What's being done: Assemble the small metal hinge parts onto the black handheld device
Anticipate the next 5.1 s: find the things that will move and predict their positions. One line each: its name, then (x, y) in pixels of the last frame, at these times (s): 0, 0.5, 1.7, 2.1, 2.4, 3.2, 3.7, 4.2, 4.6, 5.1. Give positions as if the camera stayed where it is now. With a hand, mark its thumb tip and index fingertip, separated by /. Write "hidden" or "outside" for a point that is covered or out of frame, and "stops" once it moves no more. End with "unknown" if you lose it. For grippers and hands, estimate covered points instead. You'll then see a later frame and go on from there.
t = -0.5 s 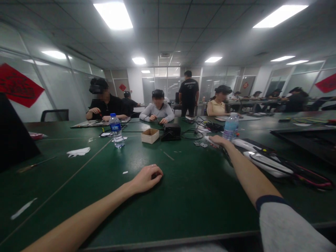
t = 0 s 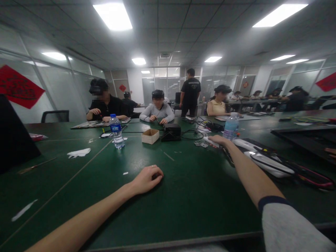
black handheld device with white frame: (212, 142) (184, 166) (170, 190) stops
pile of small metal hinge parts: (201, 144) (201, 144) (199, 144) (196, 144) (196, 145) (183, 159) stops
right hand: (205, 138)/(208, 142) (176, 166)/(181, 162) (198, 139)/(204, 140) (192, 143)/(196, 139) (192, 144)/(194, 140) (185, 150)/(186, 145) (201, 149)/(203, 149) (195, 157)/(194, 159) (195, 158)/(197, 160) (176, 173)/(175, 173)

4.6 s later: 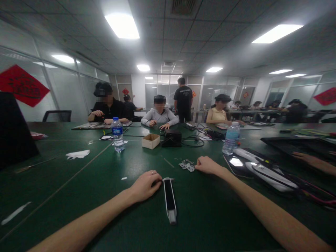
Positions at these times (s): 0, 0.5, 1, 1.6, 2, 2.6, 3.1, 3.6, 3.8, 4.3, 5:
right hand: (196, 166)/(198, 169) (177, 182)/(176, 182) (172, 183)/(172, 181) (186, 166)/(183, 164) (194, 164)/(192, 165) (196, 167)/(196, 168) (184, 168)/(184, 169) (175, 182)/(176, 181) (173, 183)/(174, 181) (176, 177)/(177, 174) (196, 170)/(193, 166)

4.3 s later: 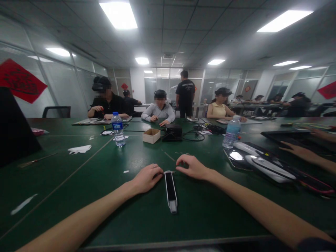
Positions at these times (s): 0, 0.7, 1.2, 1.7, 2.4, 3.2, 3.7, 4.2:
right hand: (177, 169)/(177, 166) (196, 163)/(194, 159) (198, 162)/(196, 160) (199, 162)/(197, 161) (201, 162)/(198, 163) (202, 162)/(199, 162) (199, 159)/(200, 159) (201, 162)/(199, 162)

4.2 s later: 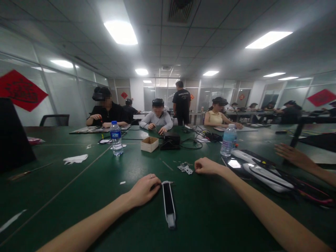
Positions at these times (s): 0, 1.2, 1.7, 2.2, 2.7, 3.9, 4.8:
thin metal pin: (195, 169) (194, 166) (191, 163) (173, 179) (171, 181) stops
right hand: (199, 172)/(197, 172) (199, 170)/(195, 170) (193, 163)/(191, 165) (175, 180)/(174, 180) (173, 184)/(173, 182) stops

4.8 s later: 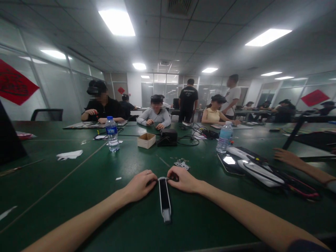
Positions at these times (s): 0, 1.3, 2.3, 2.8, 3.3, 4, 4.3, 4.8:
small metal hinge part: hidden hidden (191, 165) (193, 168) (189, 163) (168, 177) (169, 178) (168, 180)
right hand: (169, 182)/(168, 179) (172, 176)/(170, 173) (193, 166)/(192, 167) (195, 169)/(196, 169) (190, 162)/(193, 164) (171, 178)/(169, 178) (174, 179)/(170, 179) (172, 183)/(170, 180)

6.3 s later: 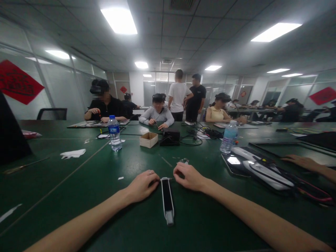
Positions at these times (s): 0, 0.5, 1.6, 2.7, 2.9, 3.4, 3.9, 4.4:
right hand: (175, 176)/(174, 176) (175, 181)/(174, 180) (172, 183)/(171, 180) (171, 183)/(170, 181) (173, 179)/(172, 173) (188, 168)/(184, 162) (197, 158)/(192, 155) (189, 161)/(186, 160)

